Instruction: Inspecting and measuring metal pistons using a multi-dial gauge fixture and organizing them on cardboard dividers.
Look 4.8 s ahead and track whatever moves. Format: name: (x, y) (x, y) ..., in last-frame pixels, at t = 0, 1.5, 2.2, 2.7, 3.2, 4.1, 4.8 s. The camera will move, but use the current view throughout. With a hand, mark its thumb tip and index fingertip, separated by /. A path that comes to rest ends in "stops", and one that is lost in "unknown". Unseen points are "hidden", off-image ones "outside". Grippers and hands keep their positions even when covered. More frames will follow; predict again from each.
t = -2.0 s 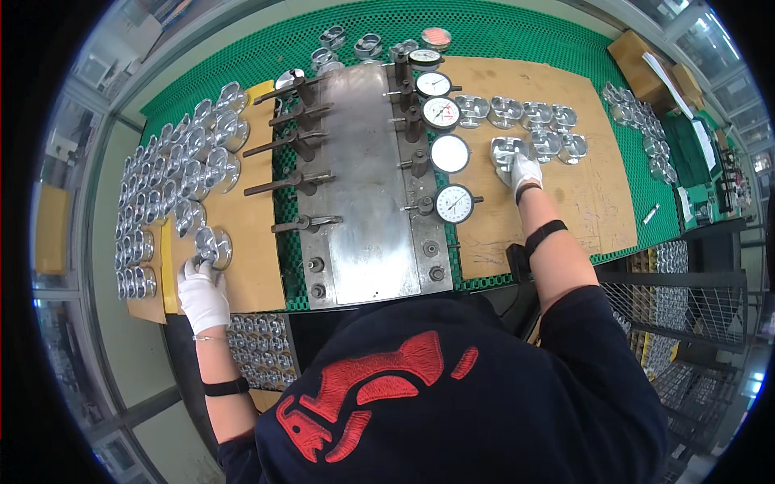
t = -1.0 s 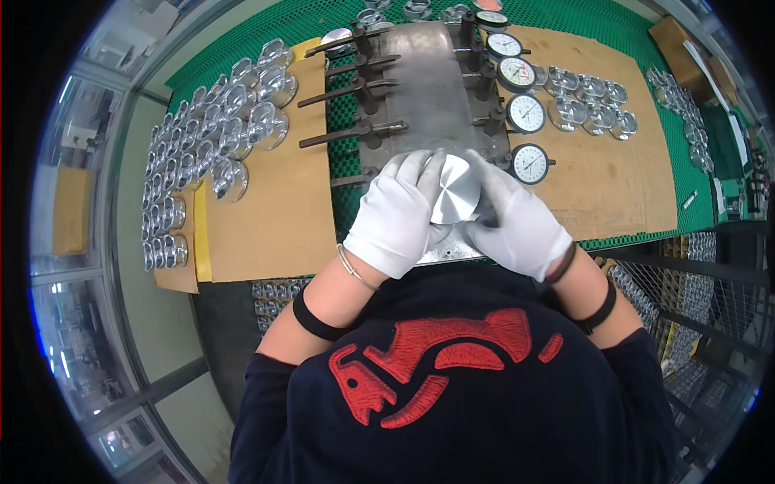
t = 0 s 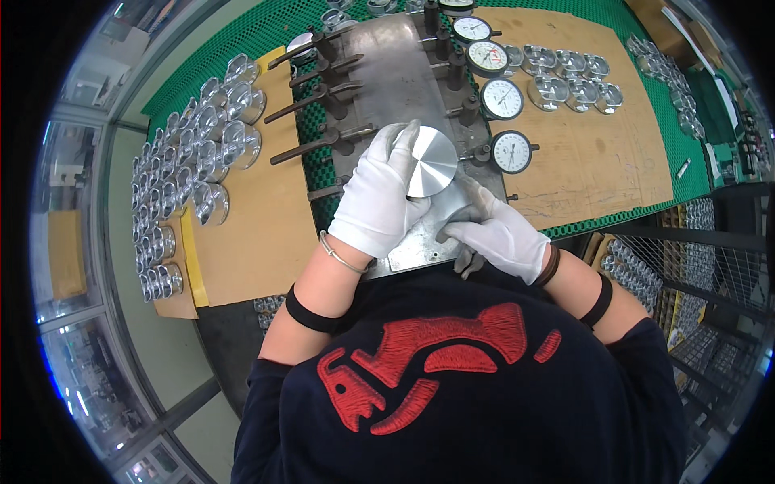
silver metal piston: (425, 161) (525, 86) stops
silver metal piston: (211, 202) (422, 225) (427, 167) (424, 162) (484, 221) (616, 130) (616, 130)
left hand: (419, 192)/(414, 123) (385, 245)/(399, 236) (426, 200)/(420, 131) (419, 192)/(418, 122) (433, 238)/(448, 206) (230, 217)/(214, 200) (196, 181)/(191, 160)
right hand: (450, 233)/(459, 175) (432, 264)/(414, 163) (451, 237)/(460, 171) (448, 224)/(449, 177) (490, 219)/(471, 181) (632, 174)/(630, 168) (619, 281)/(621, 273)

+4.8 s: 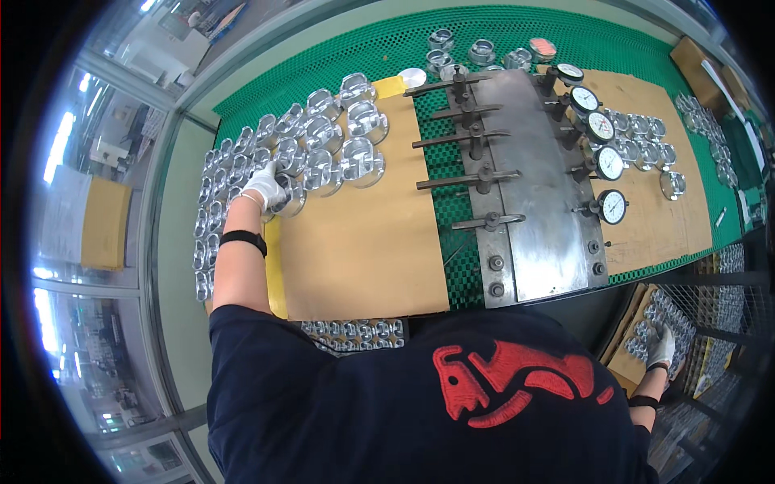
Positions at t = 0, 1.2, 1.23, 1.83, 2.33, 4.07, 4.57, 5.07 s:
silver metal piston: (286, 196) (424, 290) (447, 292) (564, 253) (569, 213) (654, 189) (666, 189) (666, 189)
silver metal piston: hidden (331, 288) (331, 288) (331, 288) (331, 288) (326, 276) (542, 267) (553, 233)
left hand: (284, 190)/(279, 168) (396, 287)/(376, 251) (411, 285)/(387, 248) (550, 274)/(548, 216) (548, 240)/(546, 180) (341, 273)/(324, 274) (487, 291)/(500, 275) (543, 257)/(544, 198)
right hand: (665, 324)/(666, 317) (638, 190)/(627, 170) (626, 198)/(615, 176) (558, 259)/(553, 202) (564, 273)/(566, 223) (649, 198)/(657, 188) (568, 284)/(568, 209) (573, 264)/(567, 216)

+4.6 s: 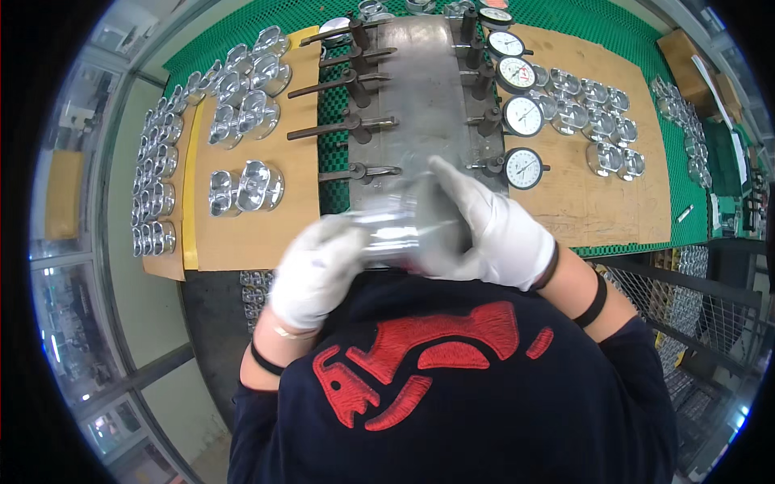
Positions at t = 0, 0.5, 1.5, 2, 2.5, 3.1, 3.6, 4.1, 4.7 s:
silver metal piston: (400, 230) (430, 191) (442, 164) (592, 160) hidden hidden hidden (574, 151) (574, 151)
silver metal piston: (259, 185) (259, 185) (259, 185) (252, 189) (248, 190) (417, 206) (438, 210) (435, 170) (436, 165)
left hand: (348, 251)/(360, 235) (427, 218)/(424, 151) (434, 193)/(438, 125) (279, 200)/(259, 170) (276, 202)/(264, 185) (380, 195)/(392, 155) (446, 216)/(450, 185) (431, 196)/(448, 138) (427, 193)/(444, 132)
right hand: (440, 253)/(434, 163) (457, 230)/(455, 174) (452, 234)/(465, 185) (602, 162)/(593, 159) (588, 134)/(589, 130) (482, 206)/(485, 119) (483, 223)/(476, 163) (451, 235)/(472, 179) (448, 232)/(469, 178)

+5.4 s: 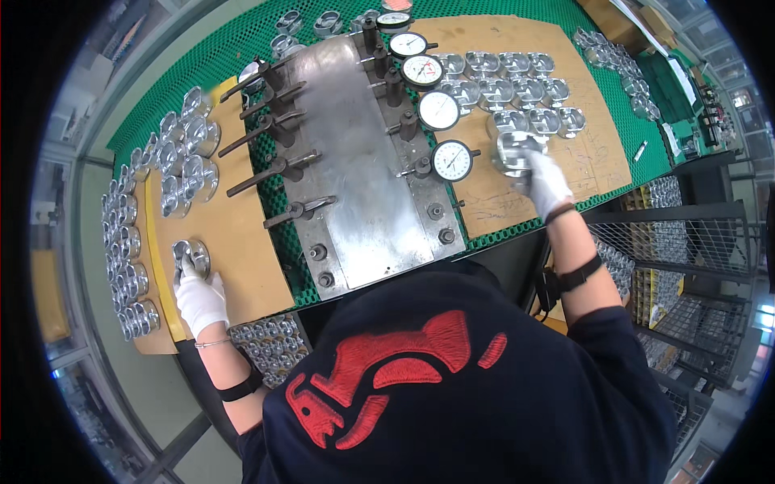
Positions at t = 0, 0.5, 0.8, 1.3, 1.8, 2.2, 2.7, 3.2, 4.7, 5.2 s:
silver metal piston: (518, 152) (475, 128) stops
silver metal piston: (190, 258) (204, 281) (325, 258) (370, 207) (371, 182) (371, 179) (370, 178) (362, 180) (371, 179) (439, 220)
left hand: (210, 272)/(183, 251) (211, 279)/(192, 262) (286, 262)/(295, 220) (379, 233)/(359, 173) (375, 211)/(365, 145) (372, 209)/(363, 144) (370, 208)/(364, 142) (348, 199)/(337, 136) (370, 212)/(360, 144) (364, 228)/(358, 178)
right hand: (523, 146)/(515, 150) (491, 132)/(493, 125) (403, 265)/(371, 197) (408, 237)/(391, 171) (401, 243)/(406, 185) (399, 239)/(403, 187) (400, 240)/(403, 185) (404, 242)/(405, 186) (403, 240)/(404, 181) (456, 205)/(431, 186)

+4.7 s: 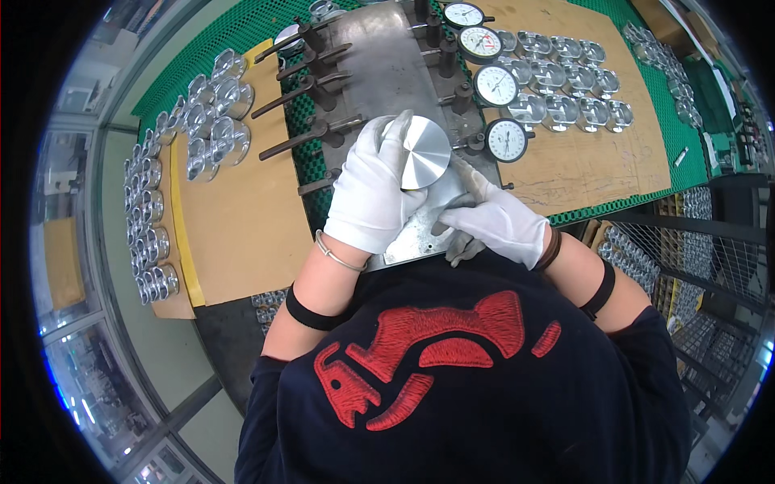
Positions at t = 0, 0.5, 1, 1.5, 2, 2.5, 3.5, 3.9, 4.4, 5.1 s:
silver metal piston: (419, 151) (493, 202) (618, 165) (616, 173) (617, 151) (627, 149) stops
silver metal piston: (230, 140) (230, 140) (234, 147) (226, 166) (249, 260) (395, 214) (421, 156) (420, 152) (419, 151) (597, 159)
silver metal piston: (234, 99) (234, 99) (232, 102) (222, 122) (244, 208) stops
silver metal piston: (201, 159) (201, 159) (206, 167) (208, 190) (213, 217) (220, 250) stops
silver metal piston: (201, 119) (201, 119) (194, 119) (201, 156) (213, 200) stops
left hand: (412, 186)/(408, 113) (409, 203)/(405, 149) (222, 143)/(220, 96) (221, 142)/(211, 117) (231, 243)/(223, 212) (389, 219)/(346, 154) (421, 191)/(405, 116) (416, 186)/(401, 111) (416, 183)/(400, 110) (264, 229)/(245, 210)
right hand: (446, 219)/(450, 157) (509, 189)/(481, 165) (629, 166)/(619, 166) (623, 168)/(618, 164) (625, 155)/(624, 157) (455, 245)/(418, 170) (444, 225)/(447, 169) (444, 223)/(453, 164) (442, 221)/(450, 164) (607, 150)/(598, 155)

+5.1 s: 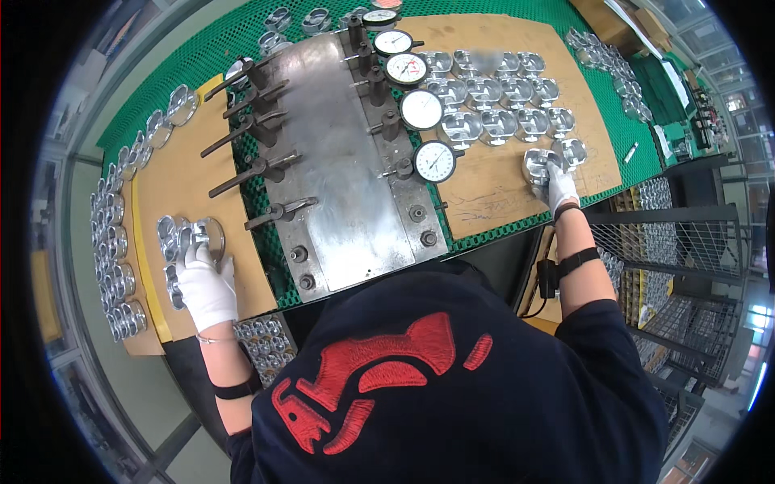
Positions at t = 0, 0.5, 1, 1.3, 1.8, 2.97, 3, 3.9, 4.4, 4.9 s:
silver metal piston: (202, 241) (261, 257) (350, 218) (354, 187) (354, 179) (498, 177) (494, 172) (511, 163) stops
silver metal piston: (177, 286) (177, 286) (177, 286) (177, 286) (177, 286) (182, 275) (180, 275) (180, 294) (349, 232) (352, 208)
left hand: (221, 262)/(201, 244) (237, 266)/(242, 256) (356, 241)/(332, 182) (360, 216)/(336, 149) (354, 210)/(336, 142) (196, 270)/(169, 245) (197, 272)/(168, 247) (156, 216)/(136, 205) (308, 253)/(290, 197) (354, 231)/(337, 168)
right hand: (551, 158)/(542, 164) (413, 227)/(403, 152) (365, 239)/(342, 172) (377, 246)/(389, 195) (379, 242)/(388, 186) (514, 175)/(507, 176) (508, 172)/(503, 174) (465, 165)/(481, 136) (339, 275)/(344, 175) (378, 258)/(380, 234)

